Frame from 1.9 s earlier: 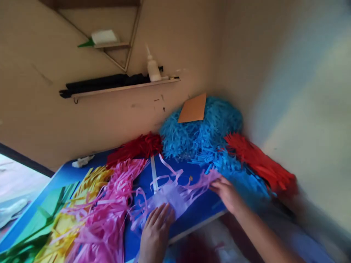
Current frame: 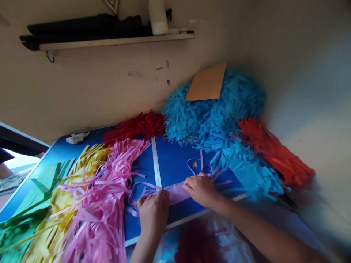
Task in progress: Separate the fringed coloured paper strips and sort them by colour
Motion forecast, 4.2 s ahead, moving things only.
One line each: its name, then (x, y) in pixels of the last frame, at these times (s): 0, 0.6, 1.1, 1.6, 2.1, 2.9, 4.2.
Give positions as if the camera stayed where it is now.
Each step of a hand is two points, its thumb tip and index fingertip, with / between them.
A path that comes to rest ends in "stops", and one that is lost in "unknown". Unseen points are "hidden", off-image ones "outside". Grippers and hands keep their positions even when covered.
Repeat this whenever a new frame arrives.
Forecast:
pink fringed paper sheet: (177, 193) (176, 192) (178, 190) (178, 191) (177, 190) (181, 195) (183, 204)
left hand: (164, 193)/(166, 195) (166, 190)/(167, 194) (171, 201)/(176, 199) (167, 199)/(172, 201) (169, 198)/(172, 200) (181, 208)/(178, 202) (173, 225)/(177, 225)
right hand: (184, 185)/(187, 188) (187, 183)/(189, 188) (192, 196)/(183, 192) (190, 196)/(186, 193) (186, 191)/(187, 191) (194, 195)/(191, 197) (204, 212)/(198, 213)

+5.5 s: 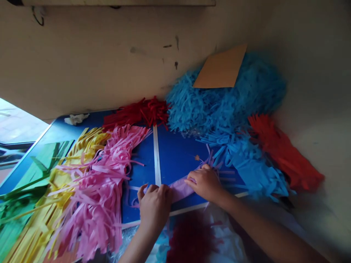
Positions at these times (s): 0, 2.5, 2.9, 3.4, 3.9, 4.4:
left hand: (168, 187)/(168, 194) (175, 204)/(175, 207) (169, 196)/(175, 196) (172, 200)/(180, 194) (167, 193)/(168, 199) (166, 189)/(164, 199)

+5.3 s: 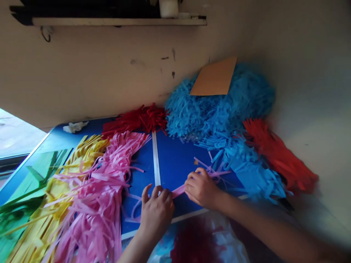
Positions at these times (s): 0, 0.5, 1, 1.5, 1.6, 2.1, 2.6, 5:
pink fringed paper sheet: (179, 191) (179, 194) (178, 194) (177, 194) (177, 194) (179, 192) (179, 193) (178, 244)
left hand: (170, 197)/(173, 200) (163, 201)/(168, 204) (165, 199)/(165, 205) (165, 199)/(168, 197) (164, 199)/(175, 195) (174, 193)/(176, 197) (165, 201)/(171, 201) unknown
right hand: (185, 191)/(187, 192) (190, 187)/(193, 189) (192, 183)/(194, 187) (190, 183)/(192, 183) (189, 184)/(191, 182) (181, 189)/(184, 190) (188, 185)/(191, 188) (180, 260)/(185, 244)

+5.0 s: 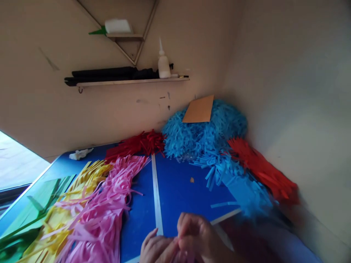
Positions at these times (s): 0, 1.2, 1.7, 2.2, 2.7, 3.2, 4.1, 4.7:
pink fringed paper sheet: (177, 243) hidden hidden outside (194, 249) (195, 252) (199, 260) (213, 262)

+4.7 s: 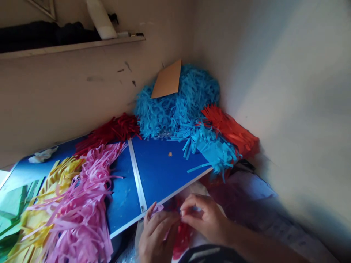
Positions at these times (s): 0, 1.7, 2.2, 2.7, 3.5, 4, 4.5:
pink fringed paper sheet: (179, 216) (184, 216) (179, 220) (173, 224) (164, 235) (167, 236) (169, 235)
white string with needle: hidden (226, 187) (250, 185) (194, 198) (172, 214) stops
left hand: (175, 223)/(178, 221) (189, 203)/(186, 207) (206, 166)/(204, 162) (168, 211)/(168, 209) (164, 213)/(163, 216) (166, 211)/(165, 216) (168, 215)/(167, 218)
right hand: (182, 216)/(181, 215) (265, 177)/(261, 180) outside (201, 199)/(204, 210) (176, 216)/(179, 228) (178, 218)/(183, 230) (176, 214)/(178, 225)

